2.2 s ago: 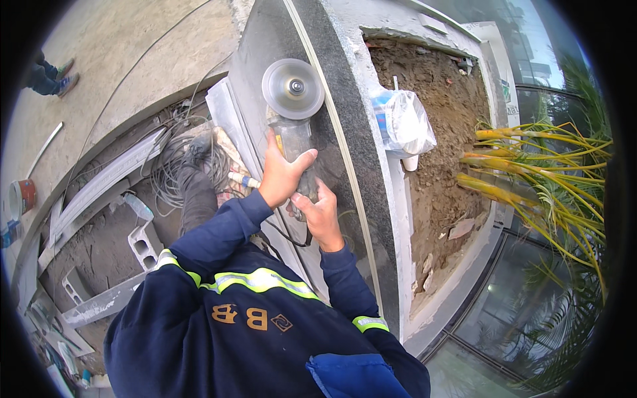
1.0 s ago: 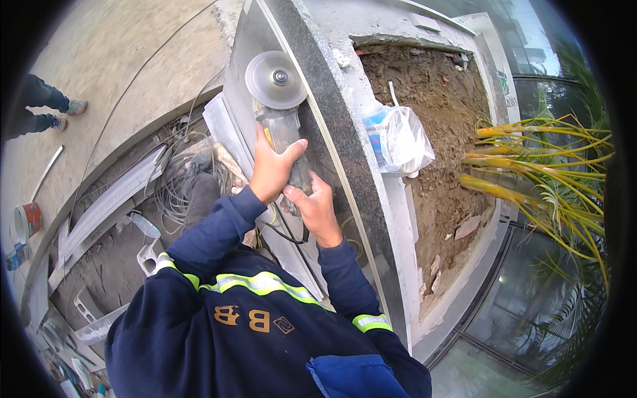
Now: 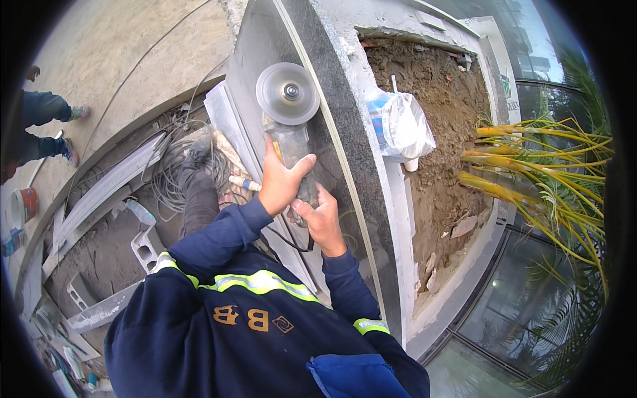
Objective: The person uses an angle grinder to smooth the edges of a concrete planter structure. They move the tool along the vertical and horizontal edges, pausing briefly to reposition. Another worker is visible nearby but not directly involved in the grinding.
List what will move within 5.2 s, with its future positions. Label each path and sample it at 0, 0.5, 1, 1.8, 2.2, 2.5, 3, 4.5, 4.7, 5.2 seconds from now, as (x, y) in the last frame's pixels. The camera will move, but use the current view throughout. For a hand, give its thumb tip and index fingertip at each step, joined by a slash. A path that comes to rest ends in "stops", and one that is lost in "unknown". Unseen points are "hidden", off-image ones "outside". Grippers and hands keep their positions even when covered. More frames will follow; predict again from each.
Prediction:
grey corded angle grinder: (291, 136) (287, 115) (288, 124) (295, 145) (291, 131) (289, 123) (289, 129) (292, 129) (291, 125) (291, 134)
left hand: (311, 156)/(287, 135) (308, 134)/(286, 114) (309, 143)/(286, 122) (315, 164)/(290, 141) (313, 150)/(288, 128) (311, 141)/(288, 120) (312, 147)/(288, 125) (314, 148)/(290, 124) (312, 143)/(290, 121) (313, 153)/(292, 130)
right hand: (295, 200)/(295, 191) (292, 178)/(292, 167) (293, 187)/(293, 174) (299, 208)/(299, 195) (297, 195)/(297, 180) (295, 184)/(296, 175) (296, 189)/(296, 182) (299, 192)/(299, 180) (296, 187)/(296, 175) (294, 196)/(294, 189)

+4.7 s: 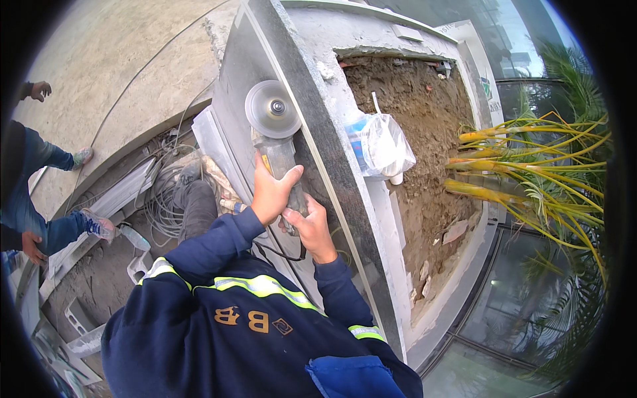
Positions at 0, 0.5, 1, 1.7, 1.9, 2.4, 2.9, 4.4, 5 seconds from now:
grey corded angle grinder: (277, 151) (278, 160) (288, 189) (284, 180) (282, 171) (278, 153) (288, 194) (280, 157) (287, 189)
left hand: (298, 167)/(276, 147) (299, 177)/(278, 155) (309, 206)/(286, 183) (305, 197)/(281, 174) (302, 189)/(281, 167) (298, 172)/(279, 152) (307, 212)/(286, 190) (300, 176)/(279, 155) (308, 206)/(285, 183)
right hand: (286, 210)/(285, 199) (284, 219)/(284, 212) (295, 246)/(295, 238) (292, 238)/(291, 226) (289, 229)/(290, 216) (282, 214)/(282, 207) (293, 253)/(292, 241) (278, 219)/(280, 205) (287, 248)/(289, 237)

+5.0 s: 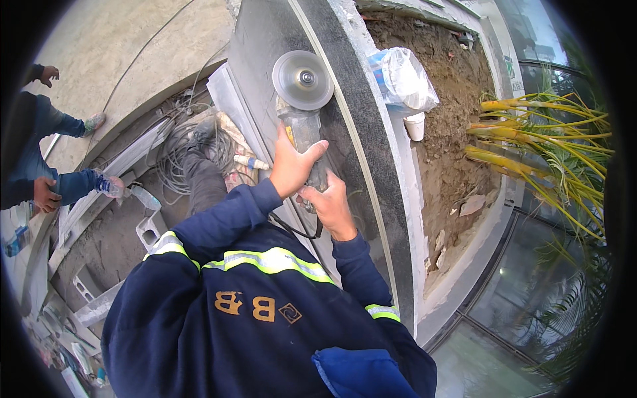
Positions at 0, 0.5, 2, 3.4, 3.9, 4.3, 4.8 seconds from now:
grey corded angle grinder: (303, 125) (309, 146) (298, 90) (309, 133) (306, 117) (305, 103) (311, 141)
left hand: (325, 143)/(301, 121) (329, 164)/(306, 140) (318, 108)/(300, 93) (328, 150)/(305, 127) (326, 133)/(301, 109) (325, 119)/(300, 96) (330, 157)/(305, 132)
right hand: (301, 187)/(302, 177) (306, 207)/(308, 197) (295, 152)/(295, 143) (307, 193)/(309, 185) (304, 177)/(306, 168) (302, 161)/(302, 154) (309, 200)/(311, 191)

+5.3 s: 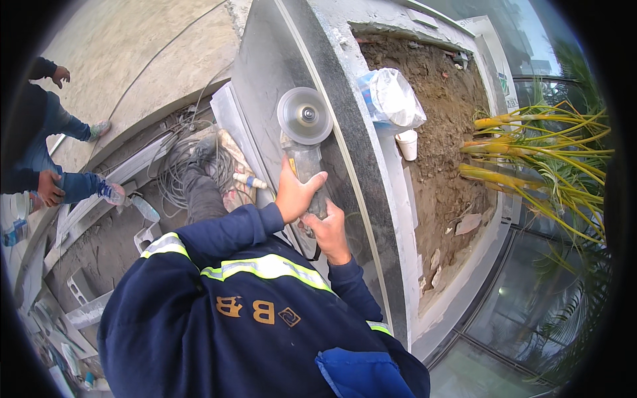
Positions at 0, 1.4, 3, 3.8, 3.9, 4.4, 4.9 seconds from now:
grey corded angle grinder: (305, 157) (238, 137) (350, 293) (372, 312) (427, 316) (446, 254) hidden
left hand: (324, 174)/(302, 152) (262, 148)/(251, 137) (202, 227)/(196, 219) (202, 288)/(194, 284) (191, 299)/(187, 299) (218, 307)/(219, 307) (245, 317)/(243, 312)
right hand: (303, 214)/(305, 207) (252, 201)/(252, 183) (310, 328)/(322, 296) (352, 364)/(347, 334) (395, 366)/(402, 329) (430, 287)/(434, 270) (406, 254)/(408, 238)

